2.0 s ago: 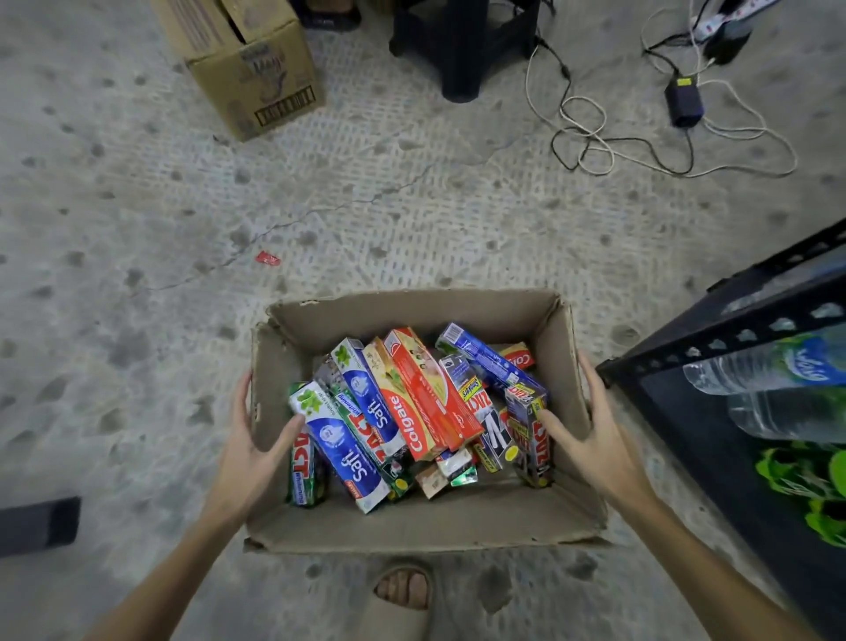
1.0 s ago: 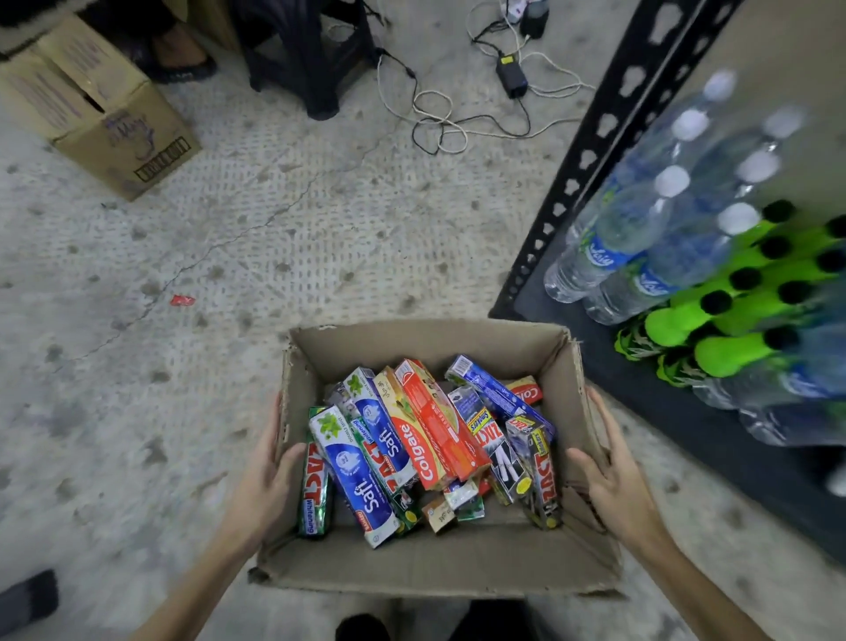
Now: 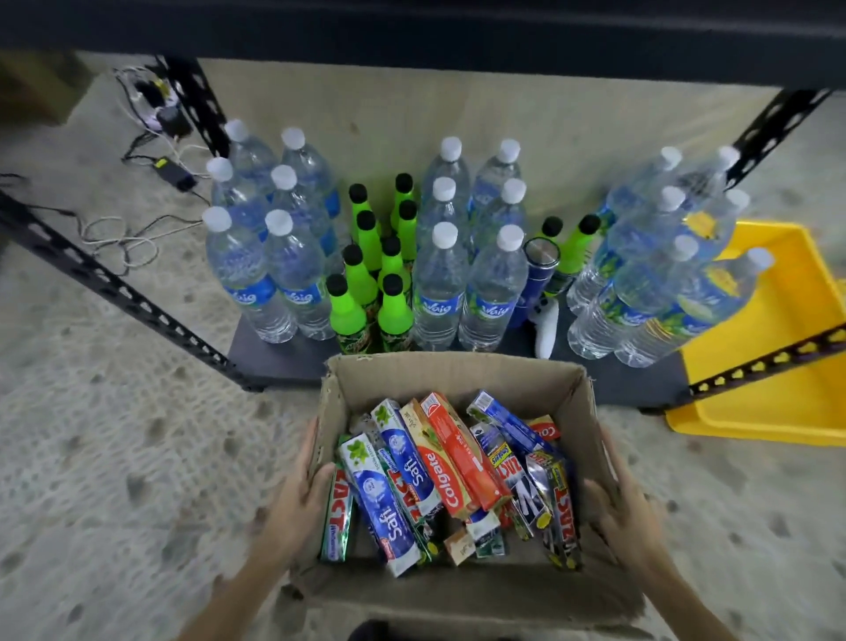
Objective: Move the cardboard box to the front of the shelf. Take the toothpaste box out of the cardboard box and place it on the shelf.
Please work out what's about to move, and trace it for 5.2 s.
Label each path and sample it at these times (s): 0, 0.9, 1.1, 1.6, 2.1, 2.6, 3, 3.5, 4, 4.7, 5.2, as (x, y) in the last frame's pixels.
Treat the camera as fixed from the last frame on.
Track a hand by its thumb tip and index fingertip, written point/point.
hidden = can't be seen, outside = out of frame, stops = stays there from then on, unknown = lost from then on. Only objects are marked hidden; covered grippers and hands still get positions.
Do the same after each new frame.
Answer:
open cardboard box: (460, 489) (458, 517) (456, 517) (468, 512) stops
blue Safi toothpaste box: (378, 505) (375, 518) (372, 516) (385, 526) (380, 513) (407, 471) (414, 325) outside outside outside outside
red and cream Colgate toothpaste box: (439, 461) (440, 478) (436, 477) (439, 471) (442, 460) (487, 425) (628, 270) outside outside outside outside
blue Safi toothpaste box: (407, 457) (412, 506) (406, 506) (414, 513) stops
red and cream Colgate toothpaste box: (465, 449) (467, 476) (463, 476) (473, 472) stops
green Zact toothpaste box: (403, 496) (404, 533) stops
silver and black Zact toothpaste box: (513, 478) (529, 571) (522, 578) (565, 614) stops
left hand: (330, 461)/(313, 418) (343, 476)/(304, 425) (343, 479)/(303, 426) (374, 513)/(363, 456) (365, 488)/(391, 457) (387, 493)/(378, 435) (374, 373)/(350, 273) unknown
right hand: (583, 483)/(602, 432) (550, 497)/(599, 439) (540, 494)/(601, 437) (448, 517)/(480, 470) (447, 490)/(470, 454) (516, 460)/(533, 421) (764, 352)/(814, 261) unknown

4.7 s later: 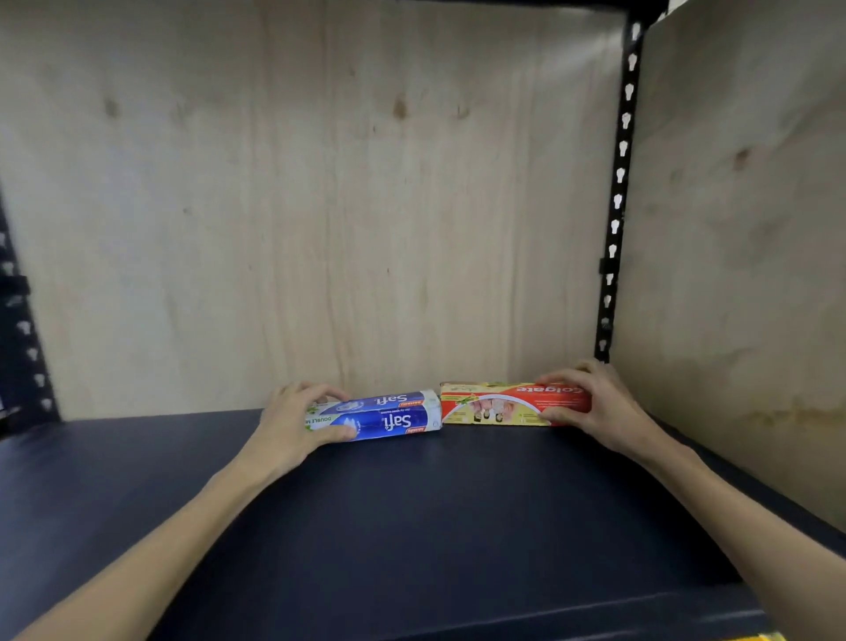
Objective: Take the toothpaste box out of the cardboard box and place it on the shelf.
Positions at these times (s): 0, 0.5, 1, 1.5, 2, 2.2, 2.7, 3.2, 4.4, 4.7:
blue Safi toothpaste box: (374, 416) (384, 395) (385, 394) (384, 387) stops
red and cream Colgate toothpaste box: (513, 404) (508, 386) (504, 384) (508, 376) stops
blue Safi toothpaste box: outside outside outside outside outside outside outside outside outside (310, 501)
red and cream Colgate toothpaste box: outside outside outside outside outside outside outside outside outside (552, 529)
left hand: (356, 432)/(347, 407) (376, 403)/(354, 378) (384, 418)/(355, 367) (395, 591)/(356, 505) outside outside outside outside outside/(237, 561) (303, 497)/(325, 451)
right hand: (542, 415)/(539, 383) (533, 392)/(542, 352) (525, 406)/(542, 352) (476, 588)/(512, 489) outside outside outside outside outside/(630, 583) (608, 524)/(586, 461)

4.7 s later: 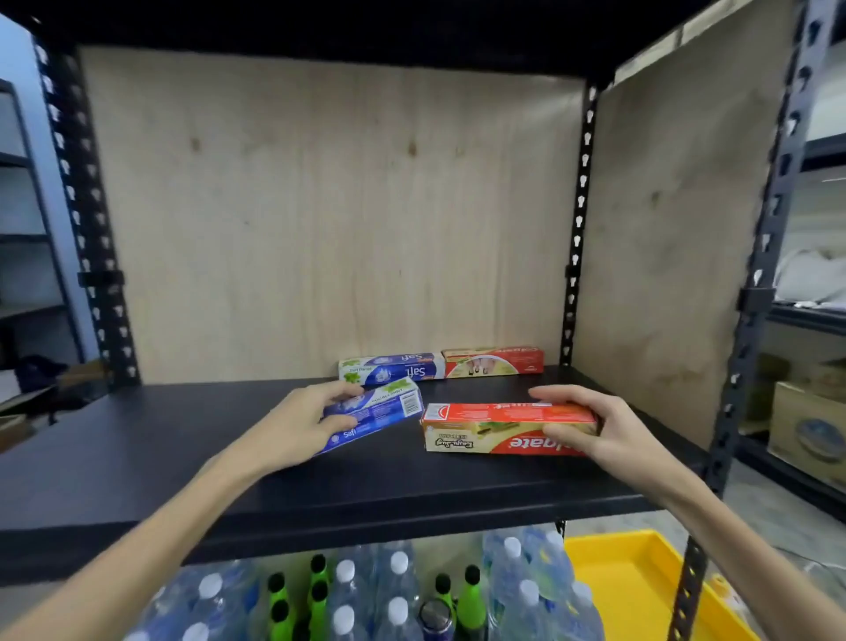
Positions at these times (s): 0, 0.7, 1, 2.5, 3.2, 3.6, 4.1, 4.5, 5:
blue Safi toothpaste box: (364, 414) (399, 377) (403, 377) (393, 373) stops
red and cream Colgate toothpaste box: (509, 428) (501, 371) stops
green Zact toothpaste box: outside outside outside outside outside outside outside (298, 619) (350, 449)
blue Safi toothpaste box: outside outside outside outside outside outside outside (476, 612) (511, 464)
left hand: (352, 421)/(364, 394) (400, 372)/(407, 360) (405, 375)/(400, 357) outside outside outside outside outside/(315, 565) (353, 479)/(362, 420)
right hand: (545, 430)/(534, 394) (526, 373)/(515, 348) (514, 373)/(511, 341) outside outside outside outside (501, 626)/(511, 532) (539, 471)/(535, 420)

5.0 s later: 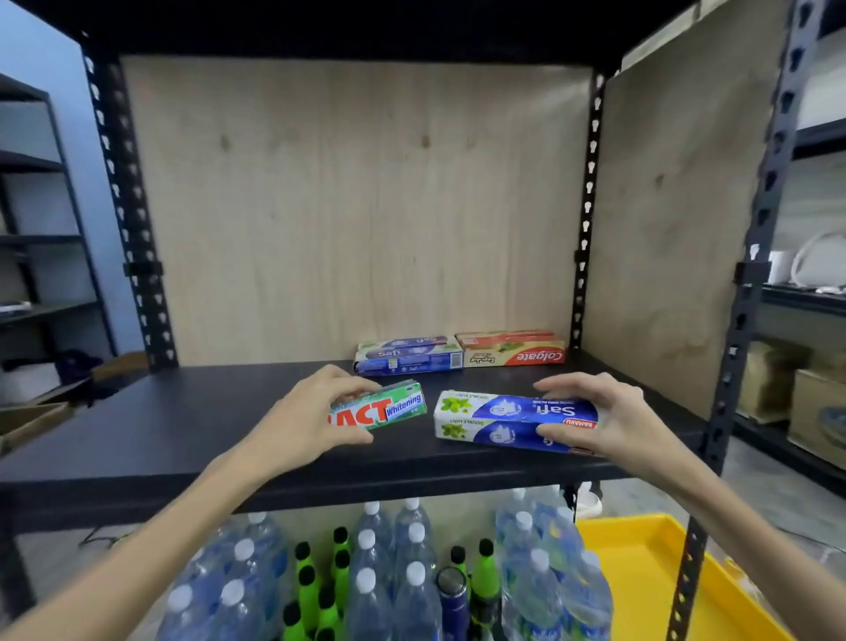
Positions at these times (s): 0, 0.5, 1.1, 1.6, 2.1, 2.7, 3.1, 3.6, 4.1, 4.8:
green Zact toothpaste box: (373, 408) (409, 381) (416, 370) stops
blue Safi toothpaste box: (517, 422) (518, 381) (511, 366) (519, 360) stops
silver and black Zact toothpaste box: outside outside outside outside outside outside outside outside outside (326, 630)
blue Safi toothpaste box: outside outside outside outside outside outside outside outside outside (466, 597)
left hand: (375, 439)/(382, 388) (424, 390)/(433, 361) (445, 376)/(439, 344) (447, 382)/(427, 347) (403, 522)/(390, 478) outside outside outside outside outside/(326, 568)
right hand: (543, 429)/(539, 386) (540, 371)/(532, 352) (535, 359)/(528, 333) (512, 380)/(516, 348) (451, 524)/(469, 470) outside outside outside outside (477, 616)/(472, 562)

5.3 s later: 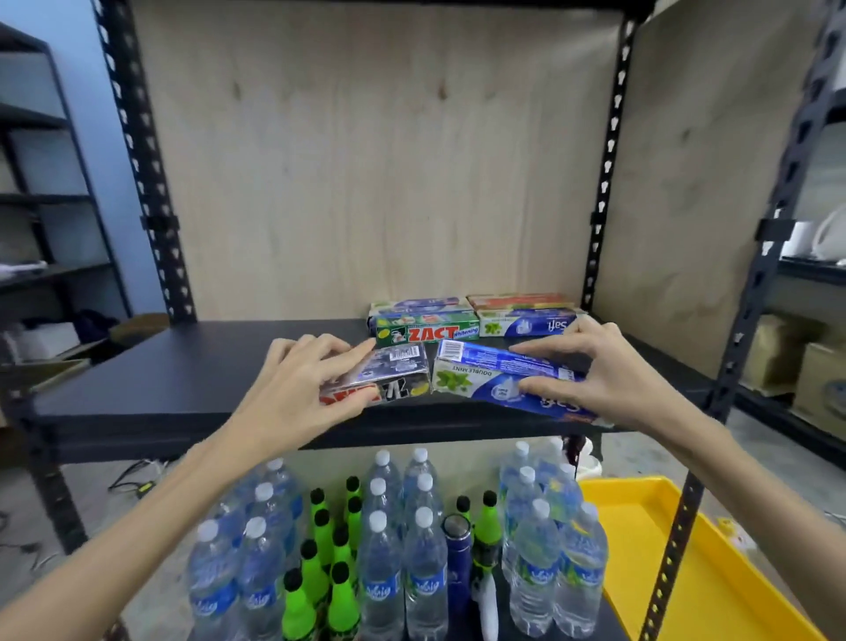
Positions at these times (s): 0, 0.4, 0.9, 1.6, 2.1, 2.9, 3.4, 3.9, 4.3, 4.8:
silver and black Zact toothpaste box: (375, 375) (423, 358) (437, 343) (432, 340) (427, 334) stops
blue Safi toothpaste box: (513, 383) (534, 350) (526, 335) (532, 330) stops
green Zact toothpaste box: outside outside outside outside outside outside outside outside (366, 578) (396, 428)
silver and black Zact toothpaste box: outside outside outside outside outside outside outside outside (497, 569) (554, 425)
left hand: (372, 392)/(373, 338) (433, 356)/(415, 329) (450, 344)/(438, 325) (452, 348)/(428, 304) (431, 489)/(417, 437) outside outside outside (360, 614)/(348, 557) (389, 451)/(382, 406)
right hand: (527, 384)/(514, 344) (549, 340)/(537, 320) (535, 322)/(523, 305) (532, 340)/(534, 304) (472, 490)/(488, 441) outside outside outside (495, 593)/(504, 529) (550, 454)/(559, 399)

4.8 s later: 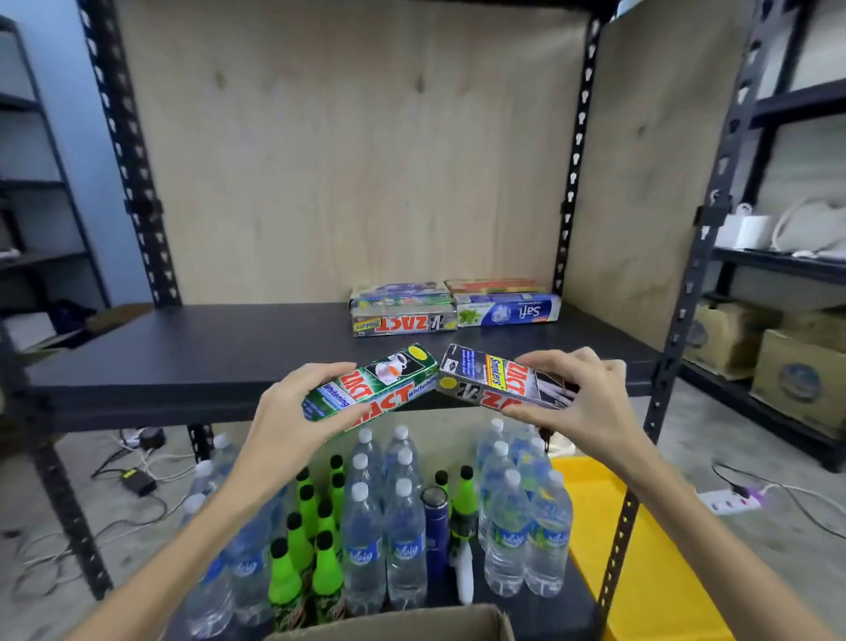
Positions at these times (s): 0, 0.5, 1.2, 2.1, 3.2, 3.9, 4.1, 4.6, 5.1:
green Zact toothpaste box: (371, 387) (415, 332) (420, 323) (406, 328) stops
silver and black Zact toothpaste box: (509, 382) (519, 332) (505, 320) stops
silver and black Zact toothpaste box: hidden hidden hidden hidden outside outside outside (321, 576) (361, 363)
red and cream Colgate toothpaste box: hidden hidden hidden hidden outside outside outside (414, 532) (491, 341)
left hand: (366, 410)/(359, 371) (404, 332)/(406, 314) (411, 320)/(406, 305) (406, 467)/(381, 419) outside outside outside (328, 609)/(317, 565) (355, 392)/(351, 352)
right hand: (508, 410)/(519, 364) (521, 337)/(522, 313) (508, 323)/(513, 289) (429, 466)/(452, 424) outside outside outside (408, 554)/(413, 503) (486, 347)/(481, 310)

